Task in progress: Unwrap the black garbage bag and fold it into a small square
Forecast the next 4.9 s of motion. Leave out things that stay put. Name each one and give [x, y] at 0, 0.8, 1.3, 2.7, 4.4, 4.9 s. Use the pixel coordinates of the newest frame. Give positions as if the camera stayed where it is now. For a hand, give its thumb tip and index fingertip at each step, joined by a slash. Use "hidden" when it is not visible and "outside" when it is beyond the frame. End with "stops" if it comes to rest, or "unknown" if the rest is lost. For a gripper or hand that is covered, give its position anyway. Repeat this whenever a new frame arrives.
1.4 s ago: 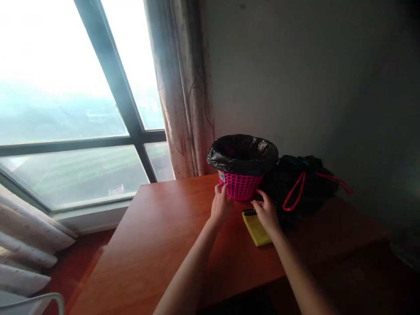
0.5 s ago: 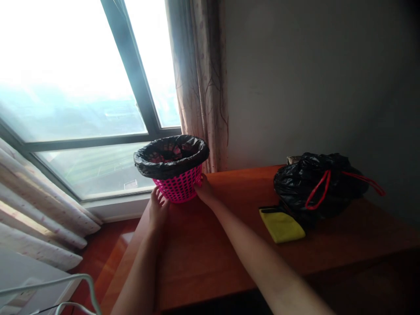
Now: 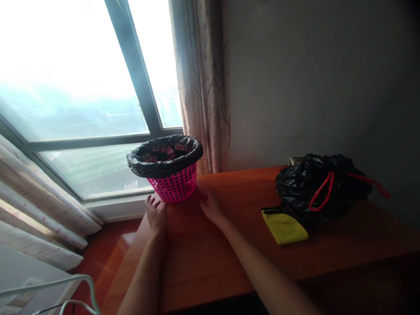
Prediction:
yellow cloth with dark trim: [285, 226] [253, 230] [220, 245] [155, 228] [159, 227] [159, 227]
black garbage bag with red drawstring: [320, 187] [320, 187] [320, 187] [320, 187] hidden [247, 219]
left hand: [166, 201]/[155, 193] [208, 256]/[214, 243] [206, 250]/[209, 237] [173, 223]/[173, 211] [220, 236]/[226, 226] [228, 224]/[232, 209]

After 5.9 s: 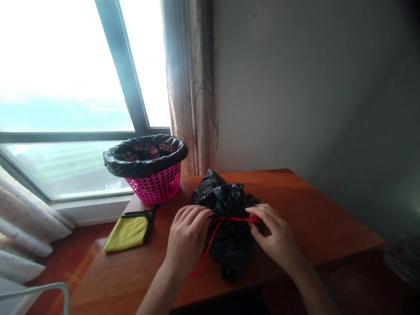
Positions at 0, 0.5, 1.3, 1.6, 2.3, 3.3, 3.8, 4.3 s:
left hand: [208, 218]/[213, 215] [195, 225]/[201, 213] [203, 230]/[205, 231] [194, 230]/[197, 232] [220, 243]/[222, 237] [182, 233]/[183, 235] [170, 241]/[174, 231] [204, 275]/[220, 262]
right hand: [256, 221]/[246, 212] [259, 227]/[252, 221] [254, 222]/[250, 223] [259, 222]/[257, 224] [249, 229]/[239, 220] [273, 226]/[280, 231] [319, 222]/[304, 206] [246, 285]/[225, 282]

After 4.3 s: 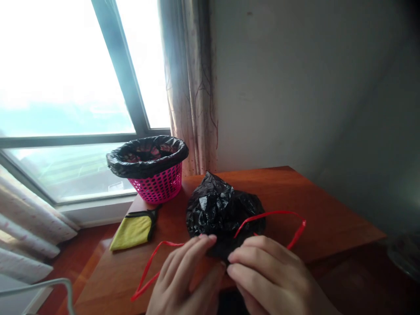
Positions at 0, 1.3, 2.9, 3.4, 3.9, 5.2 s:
black garbage bag with red drawstring: [224, 216] [225, 220] [227, 216] [223, 218] [222, 225] [236, 233]
dark gray garment: hidden hidden hidden [223, 215] [226, 215] [243, 177]
left hand: [207, 269]/[222, 256] [203, 219]/[205, 211] [224, 247]/[233, 225] [236, 273]/[243, 262] [232, 274]/[238, 259] [209, 230]/[210, 209]
right hand: [247, 276]/[227, 273] [251, 224]/[238, 215] [240, 209]/[231, 199] unknown

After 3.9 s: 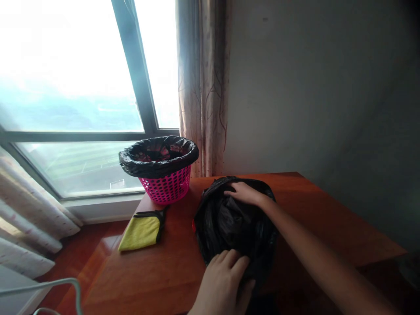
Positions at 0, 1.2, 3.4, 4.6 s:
black garbage bag with red drawstring: [236, 230] [249, 239] [227, 225] [240, 221]
dark gray garment: [236, 219] [254, 181] [168, 153] [168, 153]
left hand: [247, 283]/[252, 266] [219, 234]/[220, 212] [168, 175]/[160, 161] [202, 212]/[197, 213]
right hand: [223, 194]/[221, 188] [266, 186]/[255, 173] [197, 149]/[194, 150] [273, 201]/[274, 202]

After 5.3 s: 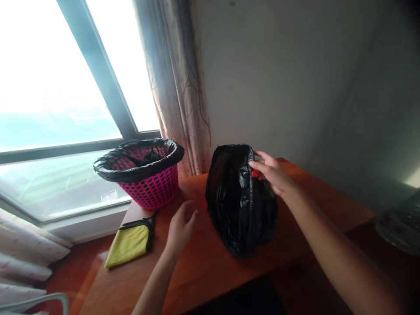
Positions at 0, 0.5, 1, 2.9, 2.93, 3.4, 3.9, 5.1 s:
black garbage bag with red drawstring: [240, 200] [235, 203] [225, 202] [249, 209] [250, 209] [236, 206] [253, 182] [255, 231]
left hand: [200, 211]/[197, 205] [231, 252]/[227, 266] [208, 247]/[207, 263] [190, 252]/[185, 246] [188, 251]/[184, 245] [171, 248]/[166, 240] [172, 211]/[162, 202] [221, 195]/[222, 186]
right hand: [249, 163]/[249, 154] [243, 172]/[242, 160] [260, 219]/[256, 228] [333, 224]/[334, 223] [332, 223]/[333, 222] [315, 213]/[314, 209] [332, 176]/[330, 173] unknown

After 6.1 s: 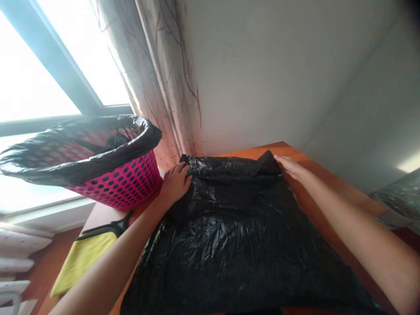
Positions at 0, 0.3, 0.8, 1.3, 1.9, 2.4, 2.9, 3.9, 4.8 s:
black garbage bag with red drawstring: [238, 234] [235, 226] [236, 222] [245, 224] [244, 218] [236, 214] [234, 215] [225, 212] [231, 215]
left hand: [191, 176]/[192, 167] [189, 156]/[183, 154] [185, 153]/[183, 154] [232, 184]/[229, 180] [234, 254]/[241, 234] outside/[350, 312] outside [285, 166]/[277, 161] [220, 156]/[219, 156]
right hand: [271, 156]/[271, 159] [265, 152]/[266, 154] [276, 150]/[277, 151] [280, 148]/[279, 149] [280, 172]/[276, 169] stops

